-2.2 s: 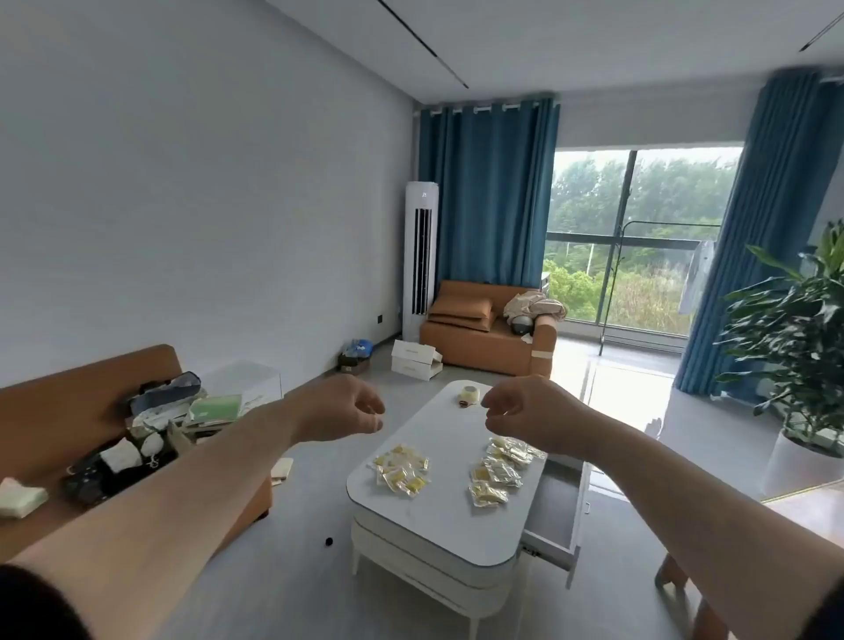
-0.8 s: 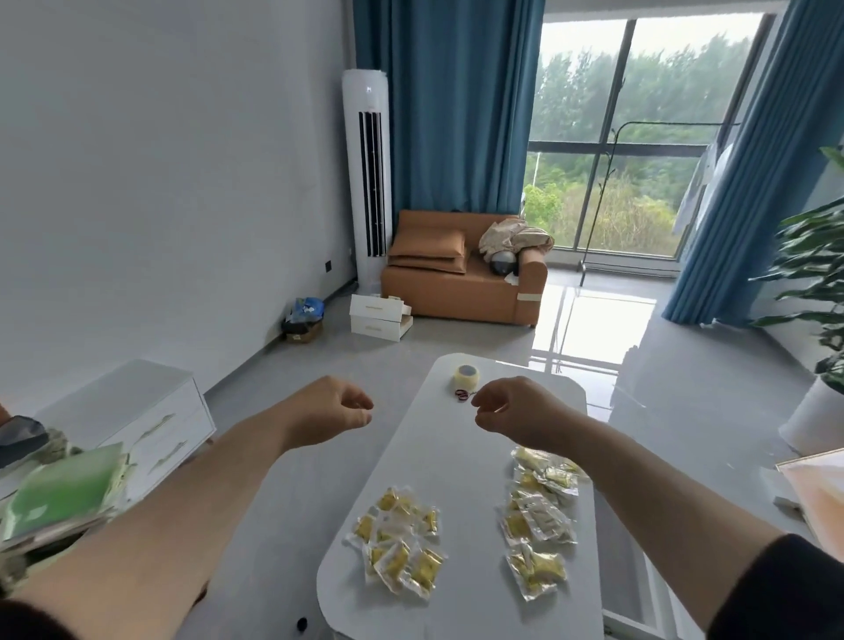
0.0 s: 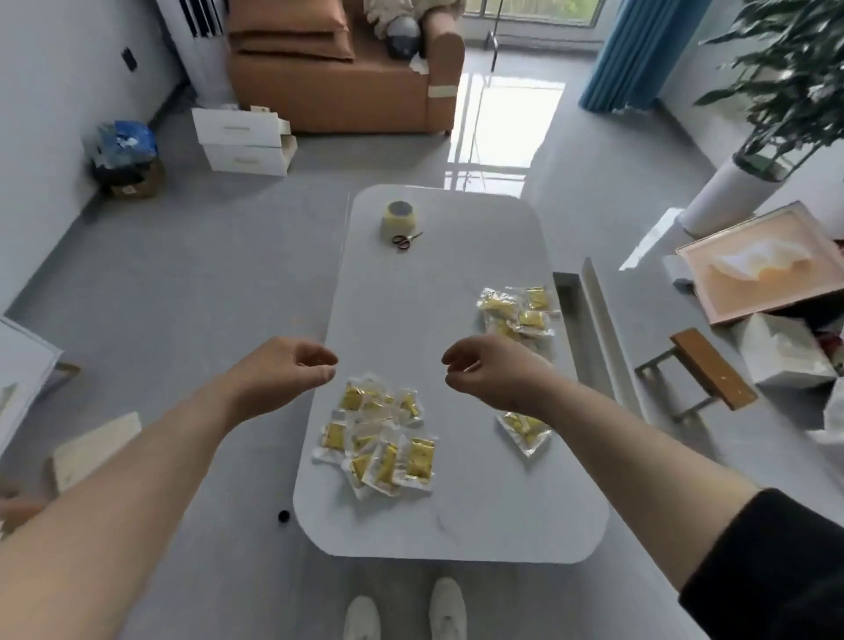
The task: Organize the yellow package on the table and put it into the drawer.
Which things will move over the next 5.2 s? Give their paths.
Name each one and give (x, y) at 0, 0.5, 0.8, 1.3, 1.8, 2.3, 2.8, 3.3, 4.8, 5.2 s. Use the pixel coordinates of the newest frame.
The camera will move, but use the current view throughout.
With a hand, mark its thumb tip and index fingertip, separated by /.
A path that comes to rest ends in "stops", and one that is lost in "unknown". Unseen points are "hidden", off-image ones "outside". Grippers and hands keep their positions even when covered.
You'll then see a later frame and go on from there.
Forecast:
bunch of yellow packets in clear wrappers: (384, 465) (384, 465) (384, 465) (386, 464) (378, 469) (323, 469) (301, 473) (292, 477) (748, 571) outside
bunch of yellow packets in clear wrappers: (419, 459) (419, 459) (419, 459) (417, 463) (419, 462) (398, 465) (374, 474) (370, 472) outside outside
left hand: (333, 374)/(340, 364) (370, 439)/(372, 435) (393, 463)/(374, 447) (389, 464)/(369, 444) (379, 472)/(367, 463) (327, 474)/(322, 465) (305, 477)/(301, 468) (296, 479)/(290, 471) (746, 588)/(760, 565) outside
right hand: (448, 374)/(440, 364) (425, 437)/(420, 432) (412, 456)/(408, 451) (415, 456)/(413, 452) (421, 456)/(439, 468) (394, 457)/(411, 457) (371, 466)/(389, 480) (361, 462)/(379, 469) outside outside

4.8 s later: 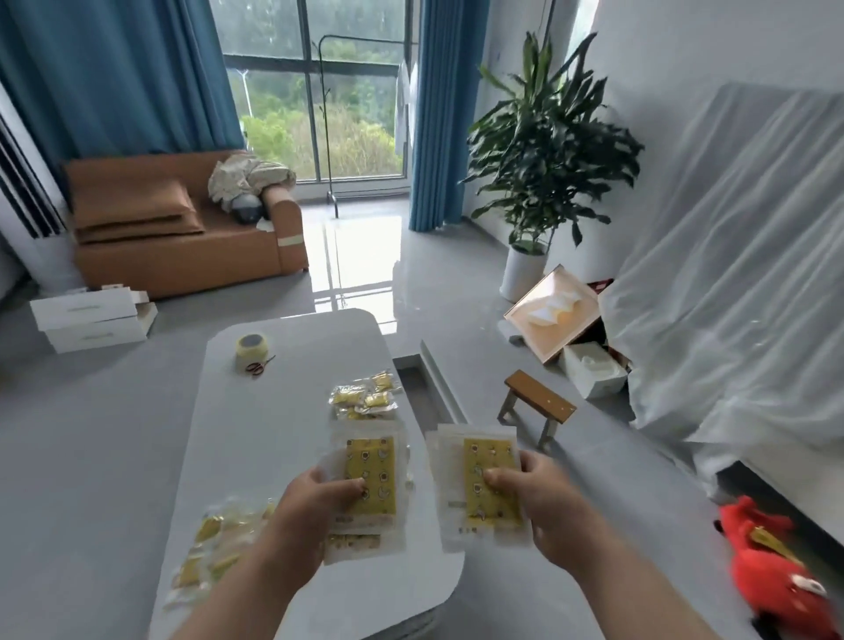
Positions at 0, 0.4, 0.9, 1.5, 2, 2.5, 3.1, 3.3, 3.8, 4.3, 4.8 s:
bunch of yellow packets in clear wrappers: (368, 483) (542, 459) (586, 367) (555, 302) (513, 265) (440, 273) (396, 330) (388, 355) (375, 402) (375, 412) (414, 410)
bunch of yellow packets in clear wrappers: (485, 483) (682, 482) (672, 368) (611, 285) (551, 247) (466, 244) (391, 299) (381, 327) (365, 387) (366, 395) (399, 387)
left hand: (363, 491)/(373, 476) (539, 468)/(540, 457) (588, 372)/(579, 366) (556, 308)/(550, 303) (513, 271)/(512, 263) (443, 277)/(436, 272) (403, 319)/(386, 350) (393, 354)/(383, 359) (378, 404)/(371, 404) (379, 413)/(369, 418) (424, 396)/(402, 431)
right hand: (485, 479)/(481, 468) (681, 477)/(674, 469) (673, 362)/(665, 359) (610, 281)/(606, 280) (548, 246)/(545, 244) (464, 243)/(459, 243) (390, 299)/(386, 301) (378, 328)/(377, 330) (363, 388)/(361, 388) (363, 396)/(361, 396) (399, 387)/(393, 389)

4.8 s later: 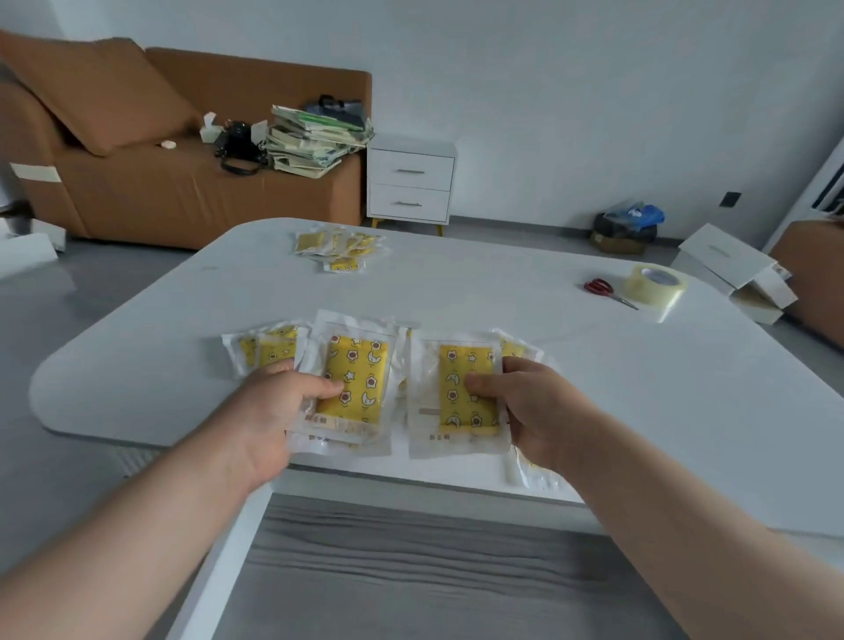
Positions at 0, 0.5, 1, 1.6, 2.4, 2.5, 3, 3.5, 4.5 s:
bunch of yellow packets in clear wrappers: (352, 381) (304, 507) (308, 544) (302, 544) (305, 546) (309, 540) (299, 542) stops
bunch of yellow packets in clear wrappers: (463, 391) (431, 537) (392, 567) (368, 568) (365, 566) (366, 559) (358, 549) (357, 549) (350, 550)
left hand: (361, 386)/(326, 354) (285, 544)/(304, 512) (296, 558)/(291, 537) (268, 554)/(260, 495) (276, 602)/(314, 517) (277, 586)/(309, 515) (285, 591)/(297, 528) (293, 590)/(308, 512) (300, 595)/(312, 512)
right hand: (464, 389)/(460, 374) (434, 534)/(423, 518) (394, 564)/(400, 561) (380, 558)/(395, 556) (354, 624)/(362, 538) (356, 615)/(364, 533) (347, 599)/(349, 534) (369, 577)/(382, 513) (348, 577)/(361, 516)

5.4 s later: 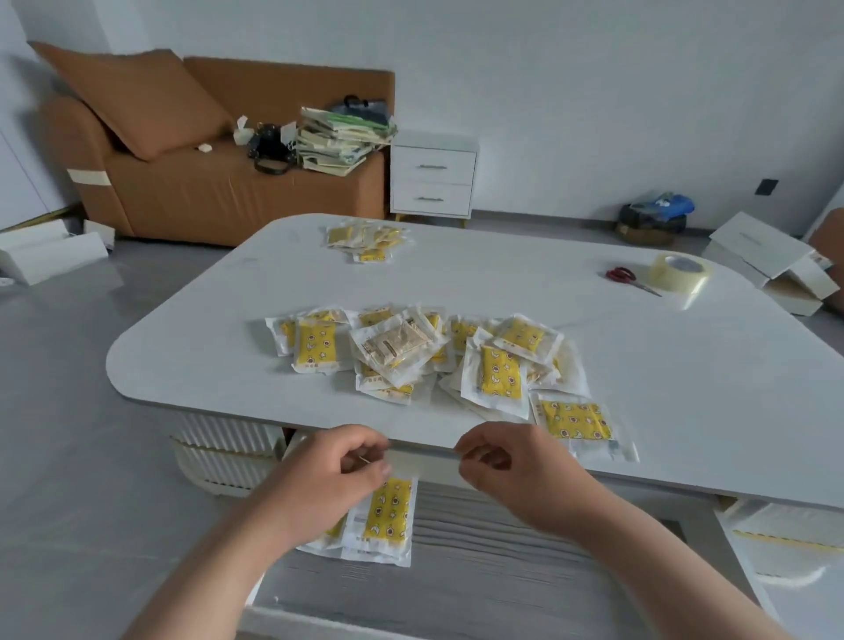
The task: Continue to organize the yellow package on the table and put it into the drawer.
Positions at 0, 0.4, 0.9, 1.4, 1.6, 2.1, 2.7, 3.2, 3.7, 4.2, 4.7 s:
left hand: (389, 460)/(396, 442) (344, 366)/(353, 348) outside unknown
right hand: (461, 460)/(451, 450) (435, 363)/(425, 353) outside unknown

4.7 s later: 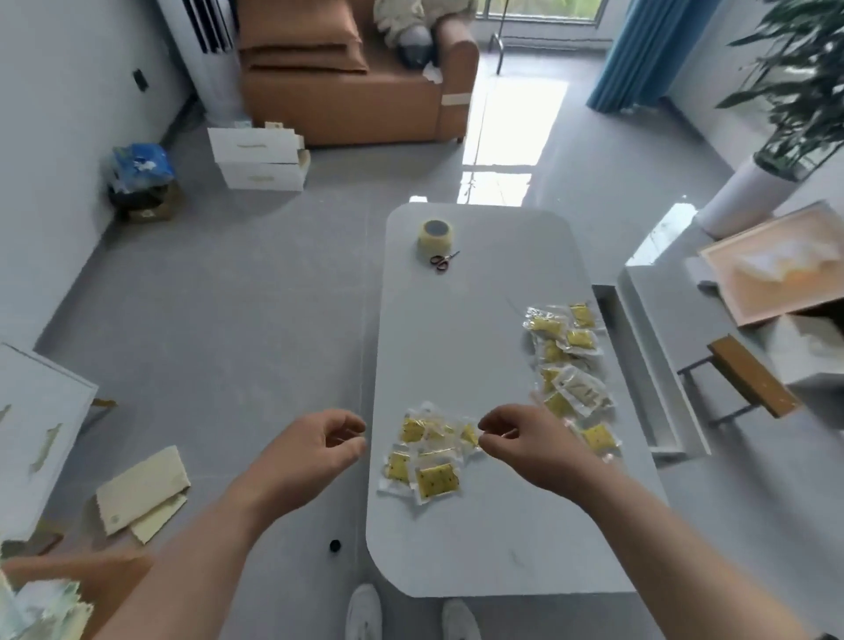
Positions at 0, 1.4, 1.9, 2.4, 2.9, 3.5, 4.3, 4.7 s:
yellow packets in clear wrappers: hidden (440, 438) (440, 438) (440, 438) (458, 451) (466, 439) (531, 394) (666, 520)
bunch of yellow packets in clear wrappers: (437, 479) (437, 479) (436, 480) (472, 482) (487, 482) (501, 480) (662, 520) outside
left hand: (367, 439)/(371, 428) (411, 472)/(396, 441) (415, 472)/(407, 448) (413, 477)/(407, 468) (451, 448)/(457, 433) (455, 445)/(452, 442) (515, 398)/(523, 398) (633, 505)/(648, 508)
right hand: (481, 433)/(475, 430) (432, 482)/(430, 444) (437, 482)/(444, 461) (475, 486)/(473, 474) (490, 483)/(491, 477) (499, 478)/(503, 481) (653, 515)/(660, 506) outside

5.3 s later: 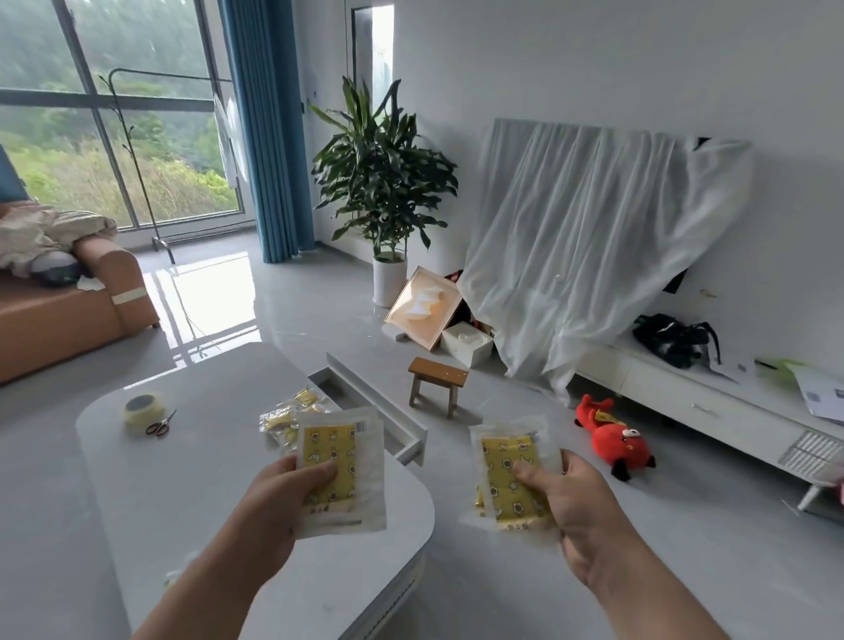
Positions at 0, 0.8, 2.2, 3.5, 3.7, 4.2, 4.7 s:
yellow packets in clear wrappers: (335, 467) (420, 350) (402, 256) (336, 266) (343, 275) (334, 358) (322, 399)
bunch of yellow packets in clear wrappers: (514, 479) (524, 349) (447, 243) (297, 282) (307, 297) (312, 367) (291, 412)
left hand: (335, 472)/(343, 468) (416, 360)/(419, 357) (397, 263)/(395, 267) (334, 293)/(332, 291) (341, 301)/(337, 301) (330, 378)/(330, 380) (316, 402)/(306, 424)
right hand: (511, 470)/(515, 457) (520, 347)/(521, 342) (444, 243)/(441, 241) (295, 278)/(291, 280) (305, 294)/(301, 296) (309, 366)/(305, 368) (293, 408)/(287, 408)

